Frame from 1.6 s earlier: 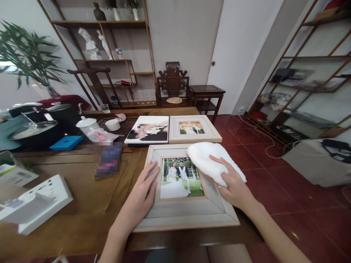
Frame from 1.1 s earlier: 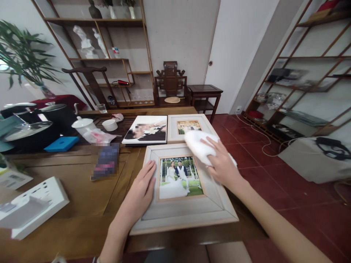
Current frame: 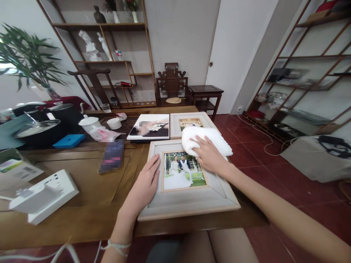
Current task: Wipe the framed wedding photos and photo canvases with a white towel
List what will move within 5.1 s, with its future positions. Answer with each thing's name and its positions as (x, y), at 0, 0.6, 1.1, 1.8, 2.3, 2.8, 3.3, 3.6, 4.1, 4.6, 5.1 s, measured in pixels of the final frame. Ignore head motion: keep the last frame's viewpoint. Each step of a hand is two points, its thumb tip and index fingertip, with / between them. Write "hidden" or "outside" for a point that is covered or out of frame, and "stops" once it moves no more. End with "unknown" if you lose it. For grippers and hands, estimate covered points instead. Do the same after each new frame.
white towel: (205, 142) (212, 185) (208, 157) (206, 147) (206, 148) (204, 171) (205, 161) (209, 184) (207, 146) (203, 176) (202, 158)
right hand: (200, 157)/(191, 151) (216, 215)/(203, 212) (203, 178)/(192, 173) (201, 161)/(192, 156) (200, 165)/(190, 159) (204, 195)/(189, 189) (205, 183)/(192, 177) (213, 214)/(195, 206) (203, 164)/(190, 157) (197, 203)/(187, 194) (201, 177)/(188, 172)

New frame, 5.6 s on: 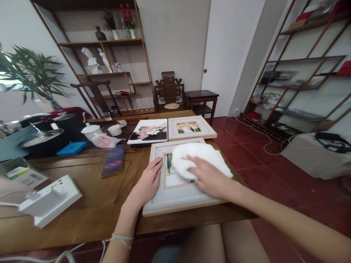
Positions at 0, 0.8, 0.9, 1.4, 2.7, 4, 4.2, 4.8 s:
white towel: (199, 161) (191, 193) (191, 179) (185, 156) (218, 176) (210, 141) (209, 143) (210, 154)
right hand: (199, 179)/(184, 172) (185, 227)/(172, 214) (188, 205)/(174, 197) (182, 174)/(173, 172) (219, 203)/(207, 206) (208, 150)/(198, 153) (214, 154)/(202, 155) (212, 168)/(198, 163)

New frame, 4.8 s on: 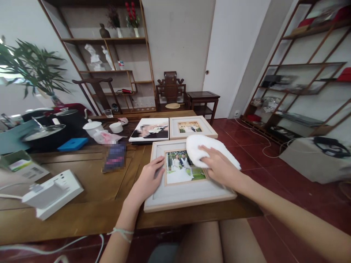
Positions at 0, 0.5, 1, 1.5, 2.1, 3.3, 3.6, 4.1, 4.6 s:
white towel: (211, 153) (207, 145) (224, 182) (211, 149) (212, 151) (229, 176) (218, 152) (216, 164) (207, 153)
right hand: (212, 167)/(198, 162) (206, 158)/(196, 153) (224, 200)/(208, 196) (209, 164)/(197, 160) (209, 166)/(197, 160) (239, 203)/(228, 206) (215, 168)/(206, 165) (205, 184)/(200, 181) (195, 167)/(189, 161)

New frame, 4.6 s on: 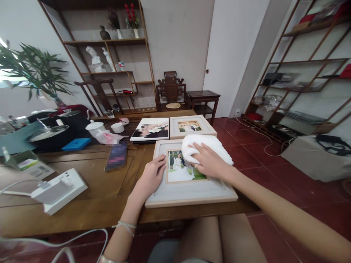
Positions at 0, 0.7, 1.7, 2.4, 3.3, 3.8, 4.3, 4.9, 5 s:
white towel: (205, 150) (207, 181) (196, 179) (175, 140) (180, 155) (186, 173) (214, 156) (194, 141) (206, 140)
left hand: (165, 165)/(169, 161) (166, 164)/(168, 157) (165, 164)/(169, 158) (166, 164)/(170, 158) (163, 160)/(161, 146) (166, 161)/(166, 153) (166, 165)/(169, 157) stops
right hand: (194, 164)/(188, 159) (201, 210)/(190, 203) (186, 206)/(180, 197) (171, 152)/(163, 151) (172, 173)/(165, 169) (185, 198)/(175, 198) (212, 171)/(202, 165) (196, 154)/(185, 153) (205, 152)/(195, 153)

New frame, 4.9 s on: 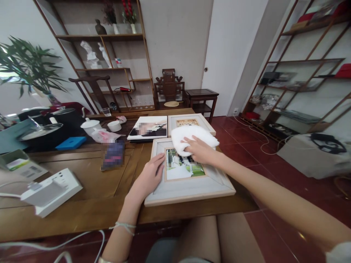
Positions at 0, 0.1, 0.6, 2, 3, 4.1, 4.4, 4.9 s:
white towel: (193, 140) (206, 139) (215, 153) (220, 175) (215, 179) (201, 168) (195, 138) (201, 180)
right hand: (195, 153)/(184, 152) (204, 151)/(195, 152) (213, 166)/(207, 171) (221, 195)/(209, 189) (208, 203)/(199, 199) (196, 192)/(189, 185) (191, 153)/(183, 148) (196, 210)/(185, 205)

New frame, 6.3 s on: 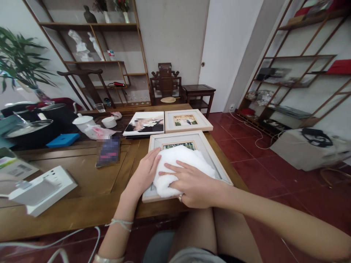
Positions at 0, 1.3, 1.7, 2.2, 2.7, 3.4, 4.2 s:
white towel: (182, 169) (177, 133) (206, 133) (201, 140) (201, 137) (203, 140) (210, 161)
left hand: (161, 156)/(163, 149) (164, 161)/(165, 155) (163, 161)/(165, 154) (163, 161)/(164, 155) (163, 160)/(165, 155) (163, 160)/(165, 157) (163, 160)/(164, 152)
right hand: (182, 194)/(169, 192) (173, 147)/(165, 144) (206, 143)/(197, 142) (204, 152)/(194, 149) (202, 150)/(193, 149) (200, 152)/(192, 148) (209, 178)/(196, 169)

